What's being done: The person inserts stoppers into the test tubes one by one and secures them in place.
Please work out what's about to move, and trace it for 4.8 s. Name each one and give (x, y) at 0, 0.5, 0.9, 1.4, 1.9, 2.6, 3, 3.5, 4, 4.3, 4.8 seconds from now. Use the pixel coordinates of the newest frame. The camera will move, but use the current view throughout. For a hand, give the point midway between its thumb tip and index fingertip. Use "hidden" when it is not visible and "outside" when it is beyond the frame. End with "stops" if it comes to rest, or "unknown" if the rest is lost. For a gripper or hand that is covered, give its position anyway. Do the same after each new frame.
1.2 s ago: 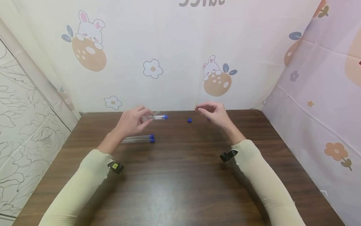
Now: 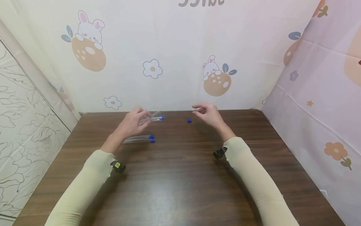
clear test tube with blue stopper: (149, 119) (148, 123) (147, 125) (147, 128) (146, 131) (146, 134) (145, 134) (145, 134) (143, 135) (140, 134) (140, 134)
left hand: (155, 120) (154, 124) (153, 126) (151, 129) (149, 132) (148, 134) (148, 134) (149, 134) (148, 130) (147, 127) (146, 124)
right hand: (198, 110) (197, 111) (195, 114) (194, 118) (194, 120) (194, 121) (195, 121) (195, 121) (196, 119) (196, 117) (196, 115)

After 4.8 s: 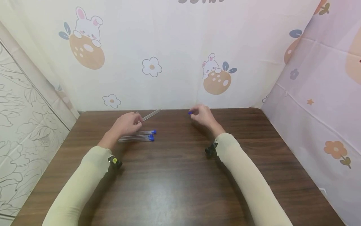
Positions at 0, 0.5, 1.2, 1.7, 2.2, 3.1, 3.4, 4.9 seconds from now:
left hand: (145, 123) (138, 120) (134, 119) (134, 120) (133, 122) (132, 121) (131, 119) (141, 117)

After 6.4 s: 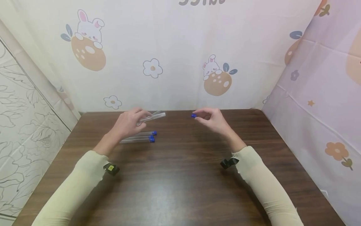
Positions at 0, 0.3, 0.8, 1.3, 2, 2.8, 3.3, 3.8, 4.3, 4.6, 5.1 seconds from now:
clear test tube: (150, 118) (153, 119) (157, 120) (161, 121) (167, 122) stops
blue stopper: (193, 116) (192, 117) (189, 117) (188, 118) (183, 120) stops
left hand: (152, 119) (156, 120) (159, 121) (163, 122) (167, 123) (168, 123) (168, 123) (169, 122) (170, 123) stops
right hand: (200, 116) (199, 117) (196, 118) (194, 119) (190, 120) stops

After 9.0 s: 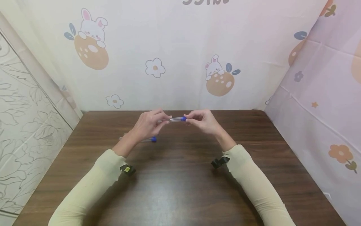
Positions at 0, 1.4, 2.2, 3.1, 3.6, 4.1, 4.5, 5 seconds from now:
clear test tube: (169, 119) (167, 121) (169, 122) (162, 119) (157, 116) (152, 113) (149, 112) (147, 115)
blue stopper: (183, 119) (182, 120) (183, 121) (176, 118) (170, 115) (166, 112) (163, 110) (161, 113)
left hand: (175, 121) (174, 122) (175, 124) (166, 121) (160, 117) (156, 114) (153, 113) (151, 116)
right hand: (190, 120) (190, 122) (191, 122) (201, 118) (207, 111) (214, 105) (215, 105) (217, 107)

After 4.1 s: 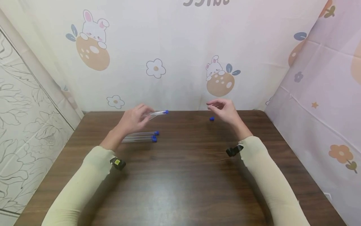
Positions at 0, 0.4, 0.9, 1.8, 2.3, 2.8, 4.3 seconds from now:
clear test tube: (153, 114) (150, 113) (147, 115) (146, 122) (145, 123) (143, 127) (143, 130)
blue stopper: (167, 112) (164, 111) (161, 113) (160, 119) (159, 120) (156, 125) (155, 129)
left hand: (156, 114) (154, 113) (151, 116) (150, 122) (149, 124) (148, 126) (147, 130)
right hand: (214, 105) (216, 105) (217, 107) (217, 114) (218, 116) (217, 118) (218, 120)

